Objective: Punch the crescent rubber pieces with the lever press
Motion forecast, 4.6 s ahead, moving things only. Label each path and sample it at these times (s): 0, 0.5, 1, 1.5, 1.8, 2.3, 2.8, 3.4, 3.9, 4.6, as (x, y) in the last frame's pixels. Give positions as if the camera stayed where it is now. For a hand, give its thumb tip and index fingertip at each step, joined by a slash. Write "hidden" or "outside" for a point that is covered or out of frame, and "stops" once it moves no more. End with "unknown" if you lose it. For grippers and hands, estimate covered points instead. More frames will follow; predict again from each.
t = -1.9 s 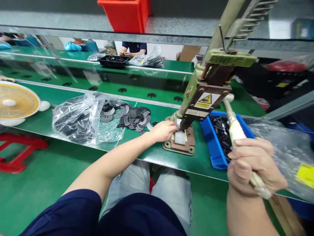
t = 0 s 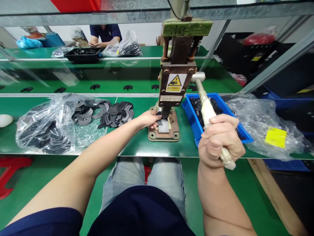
tape-wrapped press lever: (210, 117) (209, 116) (208, 115) (208, 114) (207, 113) (207, 115) (292, 16) outside stops
narrow black plastic strip: (162, 118) (162, 118) (162, 118) (162, 118) (162, 118) (162, 118) (161, 118) (154, 137) (151, 140) (157, 145)
black crescent rubber piece: (158, 119) (161, 120) (161, 120) (161, 120) (161, 120) (161, 120) (161, 120) (152, 142) (149, 144) (154, 150)
gray crescent rubber piece: (134, 122) (134, 122) (138, 120) (145, 114) (155, 116) (156, 117) (157, 121) (147, 137) (146, 138) (152, 150)
left hand: (164, 117)/(160, 118) (140, 115)/(141, 113) (135, 120)/(137, 120) (149, 116)/(144, 118) (159, 115)/(154, 118) (160, 116)/(153, 117) (160, 115)/(156, 119) (152, 136)/(144, 139) (149, 133)/(144, 132) (156, 141)/(144, 146)
right hand: (215, 138)/(207, 145) (213, 137)/(207, 144) (211, 139)/(207, 144) (212, 138)/(207, 144) (211, 138)/(207, 143) (212, 139)/(207, 144) (280, 13)/outside (153, 139)/(154, 138) (155, 142)/(155, 141) (158, 151)/(155, 148)

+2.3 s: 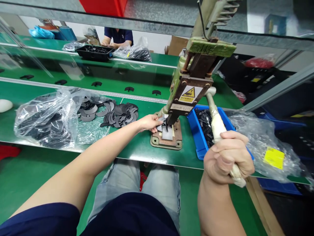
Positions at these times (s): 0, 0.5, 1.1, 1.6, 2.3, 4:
tape-wrapped press lever: (220, 130) outside outside stops
narrow black plastic strip: (167, 126) (166, 125) (161, 144) (157, 147) (164, 153) hidden
black crescent rubber piece: (167, 128) (167, 127) (160, 149) (155, 150) (162, 158) hidden
gray crescent rubber piece: (161, 123) (161, 128) (150, 145) (149, 146) (157, 162) hidden
left hand: (165, 122)/(158, 123) (165, 122)/(160, 125) (160, 142)/(149, 145) (156, 139)/(150, 137) (163, 149)/(149, 152) (145, 146)/(146, 144)
right hand: (226, 155)/(216, 159) outside (158, 145)/(159, 144) (160, 148)/(159, 148) (163, 159)/(160, 155) (234, 112)/(232, 115)

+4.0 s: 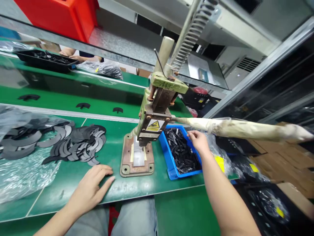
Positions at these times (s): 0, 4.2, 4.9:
left hand: (111, 178)/(112, 175) outside outside
right hand: (188, 130)/(187, 132) (144, 182)/(142, 180) (145, 182)/(142, 182)

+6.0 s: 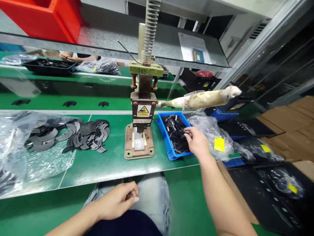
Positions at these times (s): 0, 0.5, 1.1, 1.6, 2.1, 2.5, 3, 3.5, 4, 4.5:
tape-wrapped press lever: (201, 100) (201, 100) (201, 100) (193, 97) (168, 132) stops
narrow black plastic strip: (187, 133) (134, 167) (132, 157) (136, 134) stops
dark gray crescent rubber piece: (69, 149) (69, 149) (69, 149) (69, 149) (69, 149) (70, 150) (72, 150) (117, 136) (134, 133) hidden
left hand: (137, 198)/(135, 199) (131, 171)/(132, 164) (122, 160)/(124, 159) (132, 136)/(137, 135) (134, 136)/(137, 136) (83, 144)/(84, 140) (75, 152)/(68, 151) (121, 138)/(117, 141) (139, 133)/(133, 135) unknown
right hand: (185, 135)/(184, 131) (140, 168)/(139, 161) (140, 157)/(142, 146) (194, 89)/(187, 100) (167, 154)/(169, 159) (173, 159)/(170, 158) (168, 155)/(169, 159) (169, 155)/(168, 159) (171, 156)/(169, 160) (173, 155)/(169, 160)

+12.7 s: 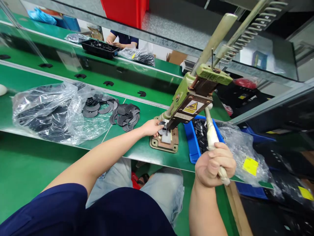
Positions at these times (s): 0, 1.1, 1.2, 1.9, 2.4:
tape-wrapped press lever: (212, 136) (212, 138) (213, 137) (213, 138) (226, 134)
right hand: (214, 160)/(213, 163) (215, 162)/(214, 167) (214, 161)/(214, 166) (217, 162)/(214, 166) (239, 152)/(237, 154)

